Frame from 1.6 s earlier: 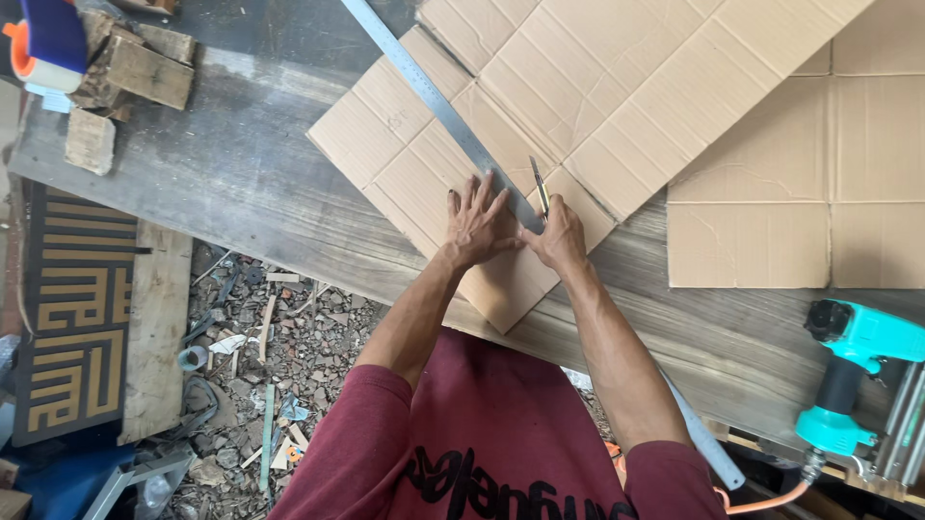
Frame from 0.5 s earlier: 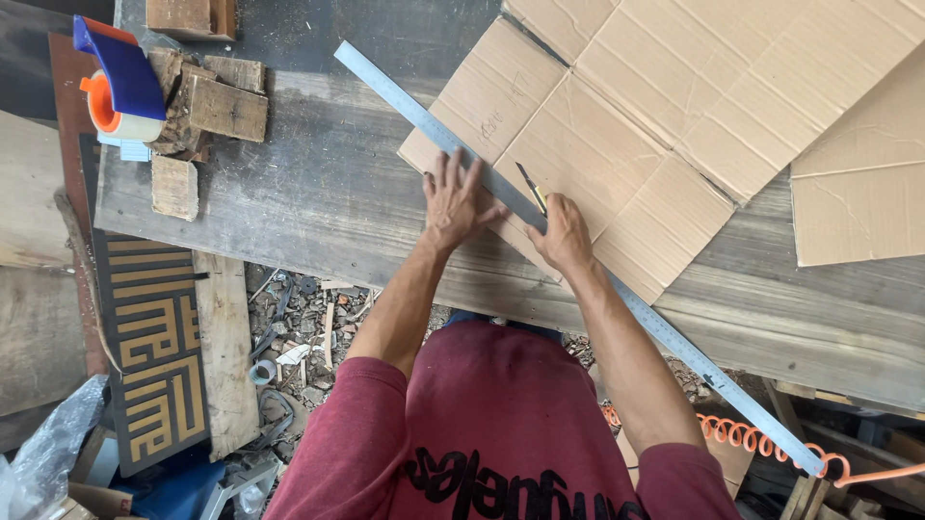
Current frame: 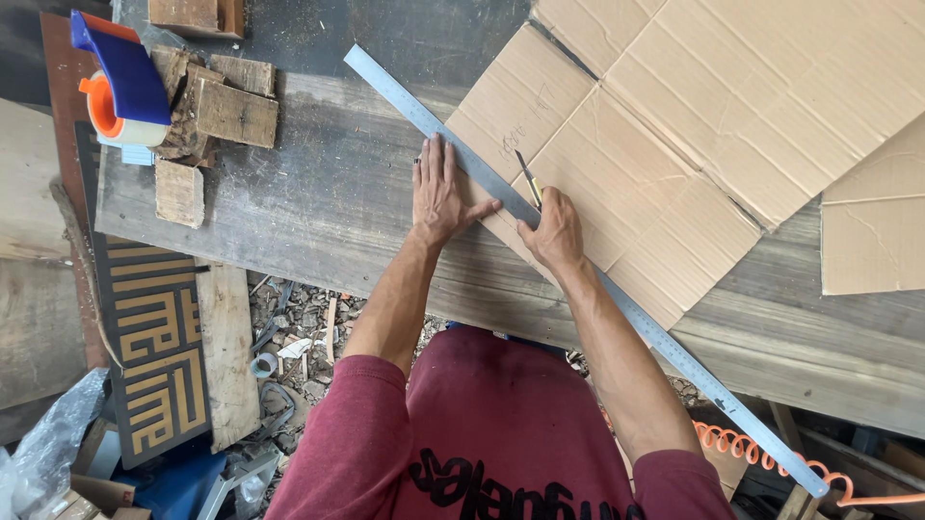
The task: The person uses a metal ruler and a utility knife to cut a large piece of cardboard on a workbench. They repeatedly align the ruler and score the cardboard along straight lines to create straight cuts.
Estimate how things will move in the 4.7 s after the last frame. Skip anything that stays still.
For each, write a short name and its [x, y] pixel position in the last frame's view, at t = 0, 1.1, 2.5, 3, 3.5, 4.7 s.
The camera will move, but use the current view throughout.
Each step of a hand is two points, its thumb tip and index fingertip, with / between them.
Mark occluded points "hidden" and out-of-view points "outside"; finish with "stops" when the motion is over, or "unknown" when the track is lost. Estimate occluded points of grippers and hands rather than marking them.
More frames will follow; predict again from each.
long metal ruler: [585, 269] [565, 240] [580, 251] [595, 269] [603, 272] [616, 278]
yellow utility knife: [532, 183] [502, 143] [536, 169] [669, 265] [688, 313] [684, 302]
left hand: [505, 203]/[452, 143] [497, 198]/[456, 144] [504, 198]/[456, 144] [533, 222]/[508, 169] [627, 325]/[641, 295] [637, 317]/[649, 301]
right hand: [520, 224]/[537, 206] [487, 183]/[498, 161] [516, 202]/[529, 183] [640, 292]/[659, 276] [662, 345]/[683, 323] [662, 337]/[681, 319]

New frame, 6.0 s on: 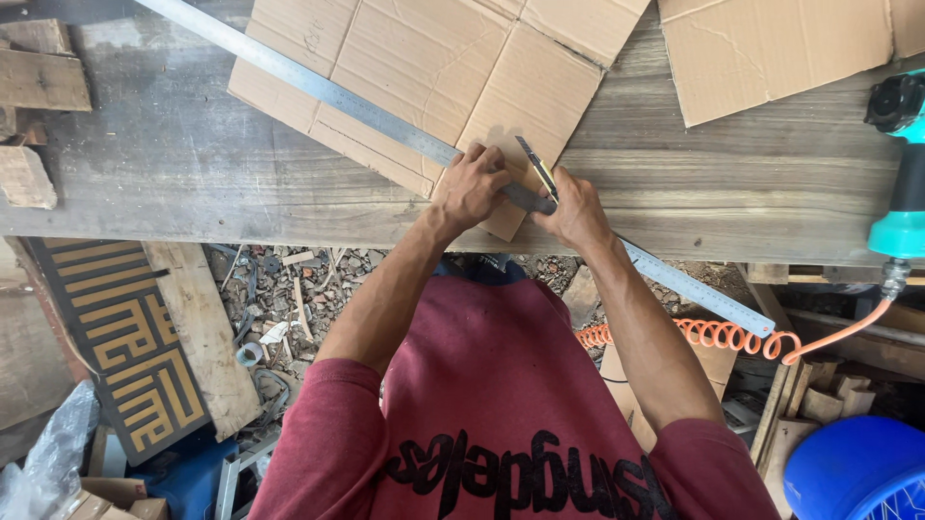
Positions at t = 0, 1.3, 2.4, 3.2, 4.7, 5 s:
long metal ruler: [452, 157] [398, 130] [385, 117] [391, 125] [389, 133] [407, 133]
yellow utility knife: [541, 170] [312, 58] [287, 40] [282, 40] [332, 75] [349, 86]
left hand: [504, 200]/[502, 187] [316, 118]/[257, 49] [311, 112]/[256, 50] [315, 91]/[269, 58] [335, 112]/[312, 73] [358, 118]/[345, 101]
right hand: [536, 215]/[544, 192] [323, 102]/[326, 77] [295, 83]/[294, 58] [295, 57]/[303, 60] [345, 81]/[358, 82] [365, 93]/[377, 95]

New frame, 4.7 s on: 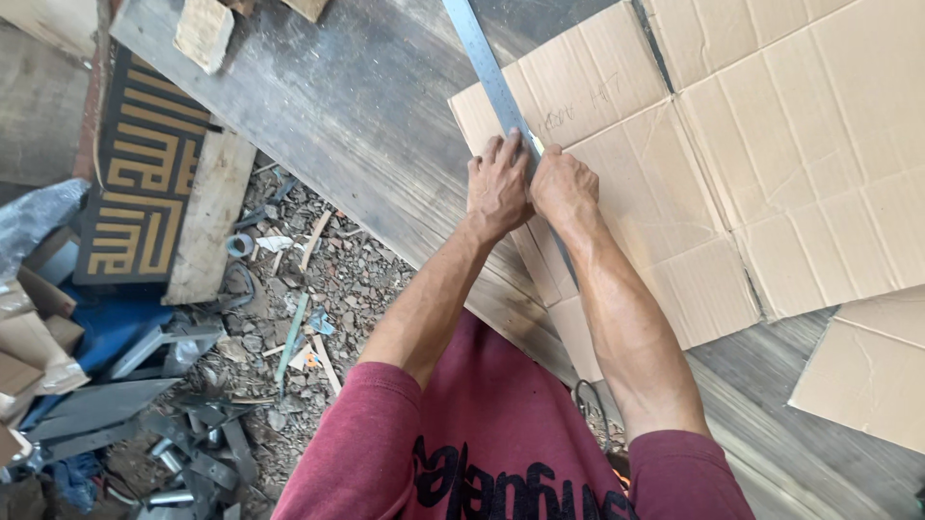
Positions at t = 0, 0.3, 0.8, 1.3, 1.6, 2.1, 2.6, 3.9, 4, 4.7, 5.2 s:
long metal ruler: [556, 238] [562, 237] [561, 239] [564, 237] [566, 238] [572, 244] [564, 239] [587, 288] [590, 292] [594, 300] [595, 307]
yellow utility knife: [538, 147] [547, 170] [560, 204] [573, 226] [580, 239] [582, 247] [580, 247] [610, 307] [613, 316] [626, 343] [635, 360]
left hand: [526, 189]/[530, 145] [533, 197]/[531, 173] [546, 239]/[543, 197] [559, 275]/[562, 230] [565, 271]/[571, 257] [579, 295]/[580, 256] [580, 293]/[579, 265] [607, 350]/[591, 299] [609, 352]/[592, 301] [621, 370]/[599, 312] [620, 370]/[598, 313]
right hand: [547, 163]/[553, 166] [558, 188]/[561, 189] [574, 225]/[574, 222] [584, 249]/[585, 245] [592, 261]/[592, 255] [593, 270]/[593, 263] [591, 270]/[594, 263] [625, 332]/[624, 320] [628, 342]/[627, 330] [641, 368]/[639, 357] [649, 384]/[648, 374]

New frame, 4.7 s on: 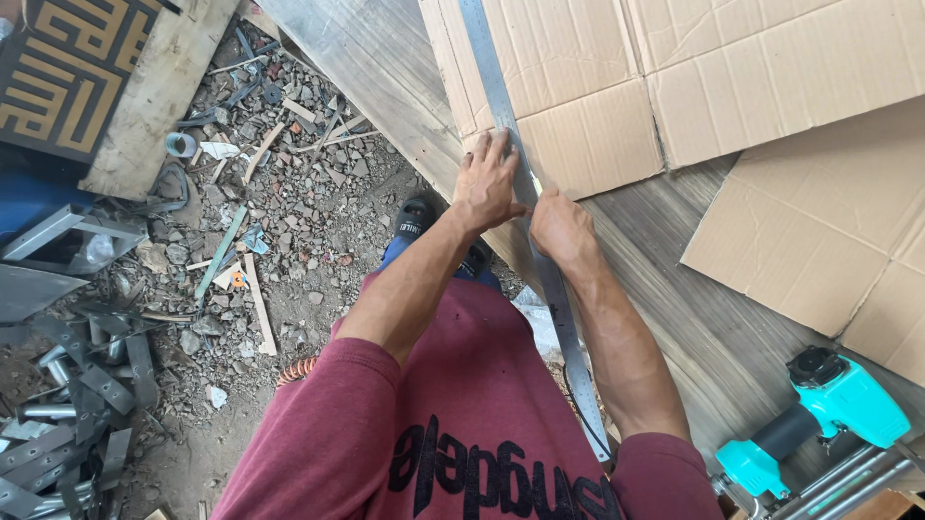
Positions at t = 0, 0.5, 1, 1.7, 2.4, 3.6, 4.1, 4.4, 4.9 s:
long metal ruler: [510, 133] [511, 142] [510, 145] [504, 141] [491, 124] [553, 135] [606, 134] [587, 123] [561, 94]
yellow utility knife: [538, 186] [545, 210] [548, 230] [554, 258] [539, 207] [598, 192] [635, 204] [620, 189] [583, 161]
large flattened cardboard box with handwriting: [687, 22] [687, 22] [687, 22] [687, 22] [687, 22] [687, 22] outside outside outside
left hand: [529, 215]/[515, 151] [529, 217]/[514, 152] [527, 219]/[512, 150] [524, 220]/[525, 158] [515, 220]/[511, 163] [557, 161]/[538, 109] [510, 132]/[457, 119] [482, 105]/[445, 110] [475, 73]/[463, 77]
right hand: [548, 208]/[549, 209] [555, 231]/[557, 231] [556, 252]/[557, 254] [567, 276]/[565, 286] [504, 251]/[537, 230] [554, 212]/[580, 214] [593, 216]/[613, 224] [590, 204]/[603, 208] [564, 174]/[570, 187]

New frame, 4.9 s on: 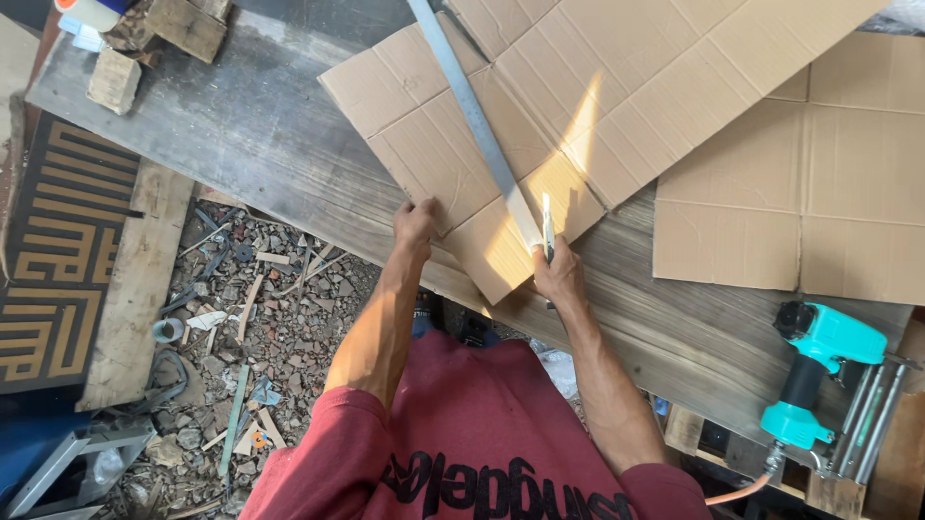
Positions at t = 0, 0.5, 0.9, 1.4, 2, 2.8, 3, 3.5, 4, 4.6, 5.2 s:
long metal ruler: [510, 191] [487, 180] [491, 205] [482, 206] [531, 169] [571, 171] [581, 169] [559, 192] [545, 196] [582, 225] [595, 247]
yellow utility knife: [548, 233] [531, 215] [535, 229] [513, 216] [547, 160] [589, 178] [598, 171] [570, 186] [557, 196] [597, 240] [599, 233]
large flattened cardboard box with handwriting: [578, 65] [516, 75] [490, 94] [493, 97] [493, 97] [469, 98] [466, 97] [435, 128] [380, 123] [378, 126] [383, 113]
left hand: [435, 196]/[424, 200] [335, 181]/[332, 180] [311, 200]/[279, 198] [481, 194]/[466, 187] [532, 220]/[531, 215] [468, 230]/[461, 207] [460, 233]/[456, 210] [440, 267]/[432, 244] [384, 262]/[377, 241] [523, 220]/[506, 206] [551, 200]/[559, 165]
right hand: [538, 248]/[546, 255] [517, 232]/[528, 240] [520, 244]/[535, 255] [501, 234]/[516, 239] [535, 180]/[544, 180] [580, 198]/[586, 200] [589, 191]/[594, 195] [564, 206]/[571, 208] [554, 214]/[558, 211] [598, 258]/[601, 258] [599, 243]/[603, 246]

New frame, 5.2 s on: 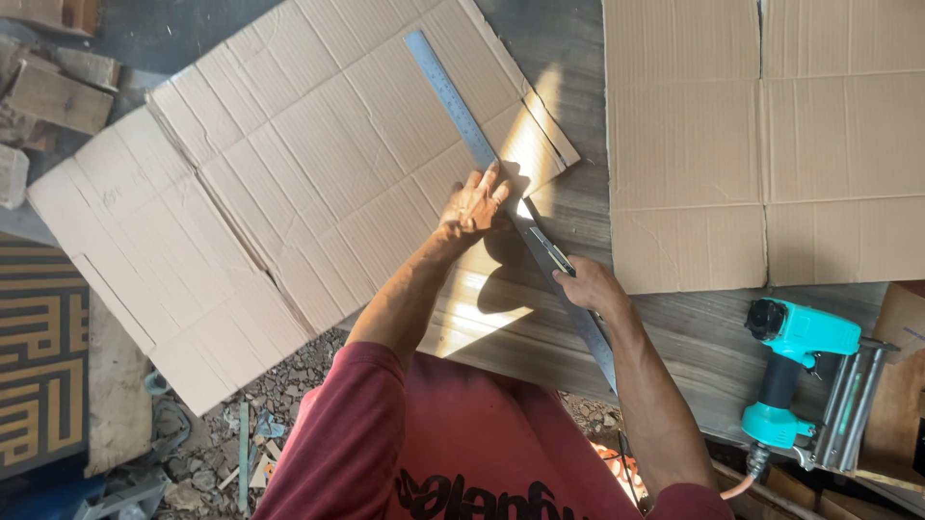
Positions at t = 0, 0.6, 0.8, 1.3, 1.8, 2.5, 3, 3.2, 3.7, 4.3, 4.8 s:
long metal ruler: [555, 270] [566, 259] [572, 258] [591, 260] [589, 261] [592, 274] [585, 278] [586, 279] [578, 290] [588, 309] [587, 318]
yellow utility knife: [556, 257] [576, 249] [590, 255] [613, 201] [564, 164] [563, 174] [555, 184] [554, 188] [554, 215] [556, 236] [550, 252]
large flattened cardboard box with handwriting: [311, 162] [311, 162] [311, 162] [311, 162] [311, 162] [304, 165] [291, 183] [290, 191] [272, 202] [276, 196] [264, 199]
left hand: [504, 224]/[507, 185] [535, 226]/[531, 180] [542, 233]/[541, 185] [578, 253]/[570, 205] [585, 277]/[578, 219] [505, 215]/[491, 178] [503, 227]/[459, 188] [502, 230]/[458, 195] [481, 242]/[459, 187] [526, 224]/[500, 165] [506, 224]/[498, 178]
right hand: [556, 270]/[563, 268] [573, 269]/[579, 278] [587, 274]/[596, 284] [599, 209]/[604, 221] [547, 182]/[556, 184] [560, 191]/[575, 159] [550, 199]/[556, 175] [549, 201]/[555, 176] [549, 226]/[547, 198] [552, 245]/[545, 221] [557, 265]/[548, 238]

